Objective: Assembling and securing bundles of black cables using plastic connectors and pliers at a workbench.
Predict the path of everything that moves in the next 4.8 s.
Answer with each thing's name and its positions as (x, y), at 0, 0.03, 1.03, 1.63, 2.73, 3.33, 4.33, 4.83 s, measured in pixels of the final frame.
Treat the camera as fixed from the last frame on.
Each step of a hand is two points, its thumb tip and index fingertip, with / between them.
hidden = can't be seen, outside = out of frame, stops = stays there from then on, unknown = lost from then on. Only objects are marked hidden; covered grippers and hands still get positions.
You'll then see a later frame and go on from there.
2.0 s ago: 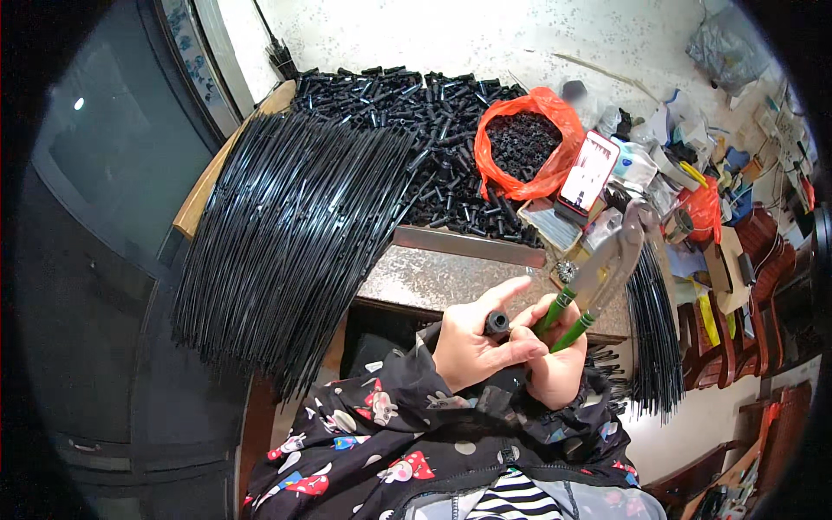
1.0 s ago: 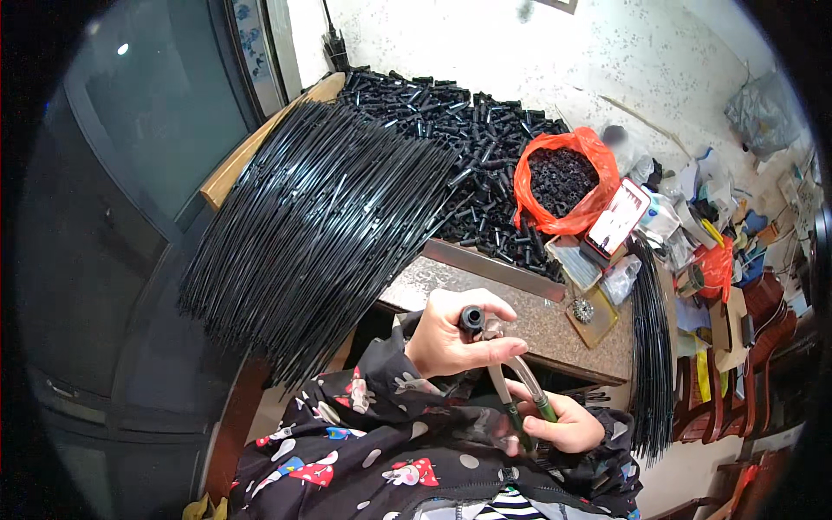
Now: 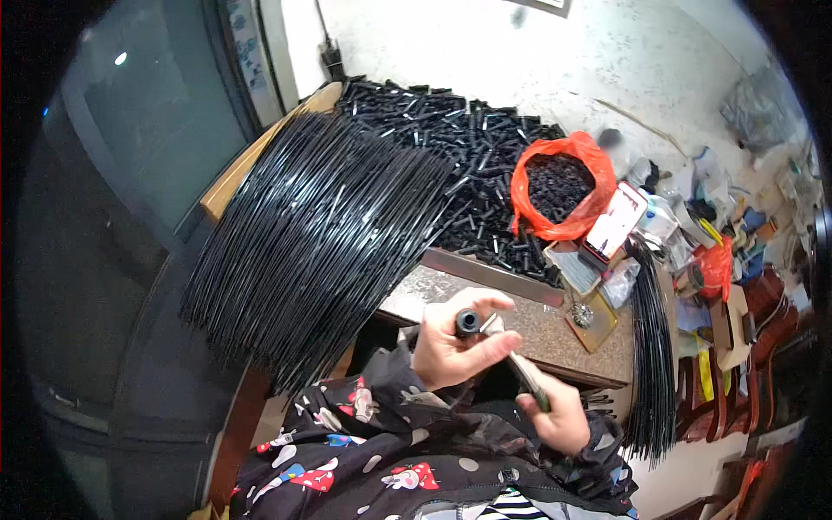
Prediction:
green-handled pliers: (523, 368) (526, 361) (541, 338) (537, 321) stops
assembled black rod bundle with connector: (467, 326) (462, 325) (549, 389) hidden hidden hidden hidden hidden
left hand: (509, 337)/(506, 309) (498, 334)/(497, 305) (484, 281)/(450, 193) outside (304, 257)/(295, 248) (300, 275)/(297, 270) (288, 239)/(277, 231) (276, 220)/(265, 214)
right hand: (522, 401)/(518, 360) (523, 393)/(522, 355) (585, 384)/(596, 352) (656, 354)/(668, 352) (530, 344)/(525, 330) (543, 347)/(536, 335) (536, 350)/(531, 338) (534, 350)/(530, 338)

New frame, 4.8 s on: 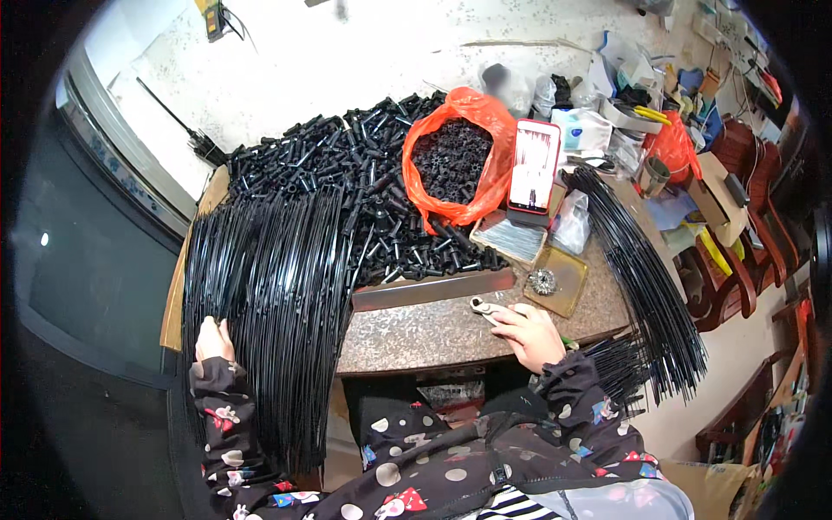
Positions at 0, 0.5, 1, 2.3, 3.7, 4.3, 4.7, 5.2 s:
bundle of thin black rods: hidden hidden (185, 253) (398, 271) (438, 340) (432, 334) (426, 343) (424, 331)
left hand: (226, 326)/(215, 325) (239, 338)/(227, 336) (192, 290)/(204, 307) (394, 278)/(401, 250) (452, 384)/(473, 372) (462, 383)/(484, 357) (466, 381)/(480, 353) (450, 384)/(464, 367)
right hand: (509, 340)/(498, 331) (506, 338)/(497, 331) (508, 335)/(498, 328) (434, 388)/(434, 339) (453, 275)/(434, 297) (444, 382)/(428, 375) (450, 393)/(420, 366) (503, 242)/(508, 240)

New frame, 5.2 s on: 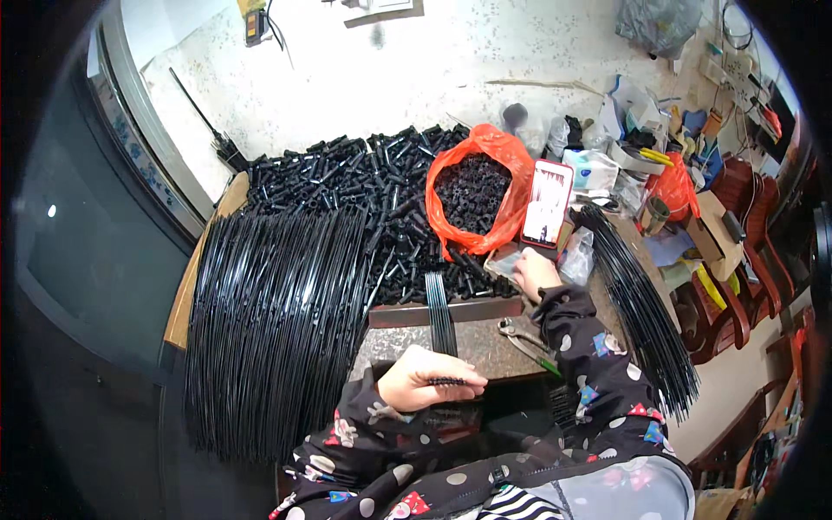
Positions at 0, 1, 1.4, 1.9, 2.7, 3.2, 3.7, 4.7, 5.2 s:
bundle of thin black rods: (445, 346) (450, 368) (442, 379) (447, 384) (447, 378) (445, 363) (445, 385) (447, 386) (447, 377)
thin metal wire: hidden hidden (484, 352) (482, 360) (427, 447) (469, 433) (456, 473) (471, 464) (458, 466)
left hand: (466, 395)/(480, 380) (464, 369)/(476, 358) (470, 362)/(478, 350) (479, 374)/(485, 354) (463, 389)/(457, 337) (452, 417)/(452, 369) stops
right hand: (513, 272)/(517, 270) (517, 270)/(520, 266) (510, 365)/(495, 348) (511, 373)/(488, 355) (480, 443)/(446, 436) (521, 274)/(522, 268) (474, 307)/(465, 301) (489, 304)/(479, 297) (478, 307)/(468, 301)

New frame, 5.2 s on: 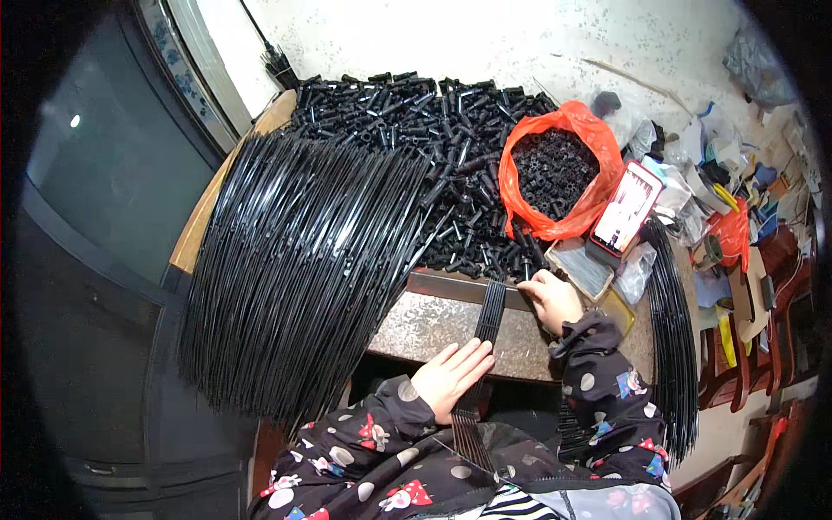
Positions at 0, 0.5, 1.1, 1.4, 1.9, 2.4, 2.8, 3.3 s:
bundle of thin black rods: (478, 364) (477, 363) (481, 368) (478, 371) (479, 370) (481, 364) (483, 354) (481, 387)
thin metal wire: (465, 460) (467, 443) (474, 455) (469, 462) (492, 450) (494, 442) (500, 435) (481, 412)
thin metal wire: (508, 286) (505, 286) (501, 286) (498, 286) (506, 285) (514, 285) (489, 285) (493, 300)
left hand: (472, 411)/(489, 357) (467, 409)/(490, 355) (466, 416)/(490, 363) (471, 420)/(489, 363) (470, 406)/(489, 362) (472, 398)/(489, 361) (476, 408)/(489, 362) (483, 426)/(494, 370)
right hand: (528, 295)/(520, 286) (579, 271)/(582, 267) (527, 295)/(519, 286) (529, 295)/(522, 288) (533, 285)/(533, 279) (540, 291)/(531, 286) (510, 283)/(505, 279) (494, 424)/(468, 410)

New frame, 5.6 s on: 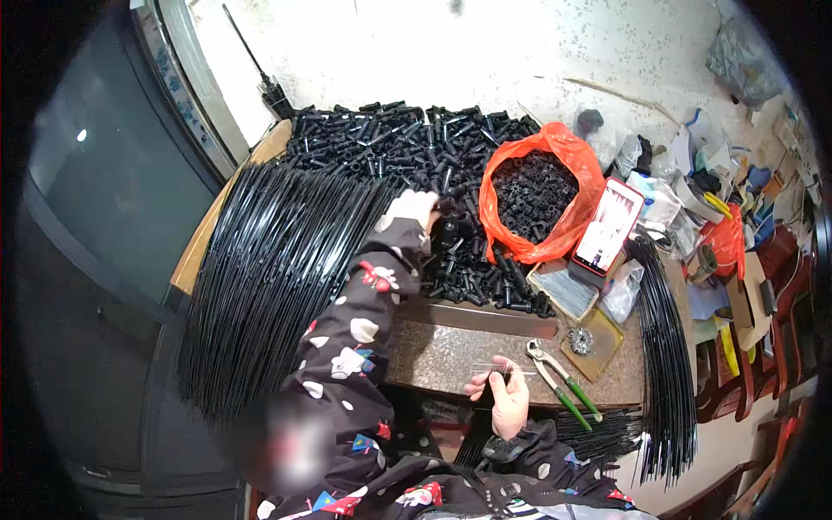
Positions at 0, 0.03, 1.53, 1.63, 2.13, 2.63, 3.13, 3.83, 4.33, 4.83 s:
bundle of thin black rods: (478, 422) (478, 423) (455, 492) (453, 492) (454, 487) stops
long black plastic connector: hidden hidden (420, 389) (420, 387) (420, 382) (422, 383) (418, 382) (416, 383) (418, 403) (439, 408)
thin metal wire: (494, 372) (493, 372) (485, 395) (481, 397) (480, 394) (485, 395) (482, 396) (482, 396) (487, 394) (478, 392)
left hand: (435, 215)/(432, 202) (435, 212)/(432, 198) (446, 401)/(455, 385) (447, 401)/(458, 385) (448, 399)/(457, 386) (451, 400)/(459, 387) (451, 400)/(458, 384) (448, 397)/(456, 384) (455, 410)/(459, 391) (458, 403)/(455, 383)
right hand: (495, 374)/(492, 363) (494, 374)/(490, 364) (479, 402)/(487, 393) (474, 404)/(482, 395) (473, 401)/(480, 391) (472, 403)/(480, 392) (469, 403)/(477, 393) (468, 403)/(474, 394) (470, 402)/(478, 394) (469, 401)/(468, 396)

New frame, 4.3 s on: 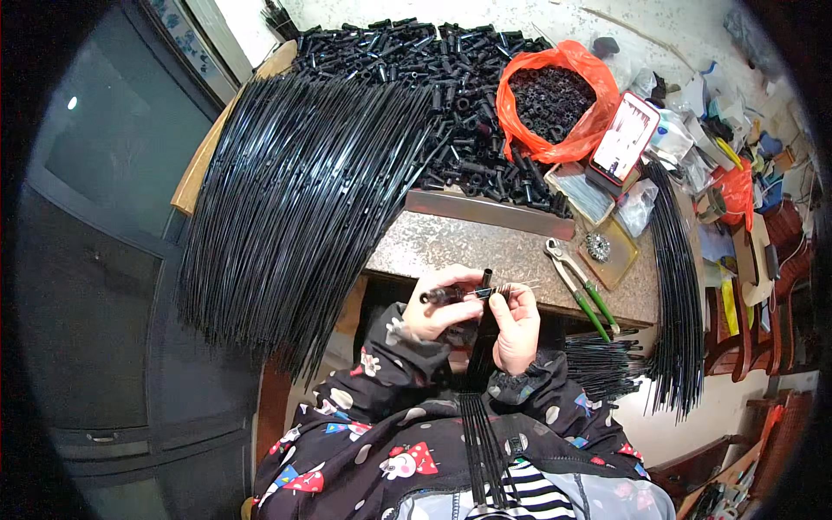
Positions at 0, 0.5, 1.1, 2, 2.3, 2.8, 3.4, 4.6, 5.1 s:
long black plastic connector: (439, 296) (461, 302) (435, 294) (472, 263) (480, 264) (465, 274) (469, 280) (507, 285) (506, 294)
short black plastic connector: (485, 283) (485, 280) (468, 316) (473, 297) hidden hidden hidden hidden hidden
thin metal wire: (512, 289) (502, 288) (486, 300) (493, 296) hidden hidden hidden (478, 305) hidden
left hand: (479, 304)/(483, 284) (482, 298)/(479, 275) (455, 325)/(459, 312) (475, 275)/(485, 252) (484, 279)/(470, 262) (473, 285)/(466, 273) (480, 301)/(471, 277) (483, 316)/(490, 296) (481, 326)/(476, 319)
right hand: (494, 297)/(502, 289) (491, 298)/(490, 294) (478, 320)/(458, 316) (477, 310)/(474, 312) (482, 307)/(477, 304) (470, 318)/(468, 316) (477, 321)/(466, 315) (503, 321)/(491, 310) (500, 324)/(485, 304)

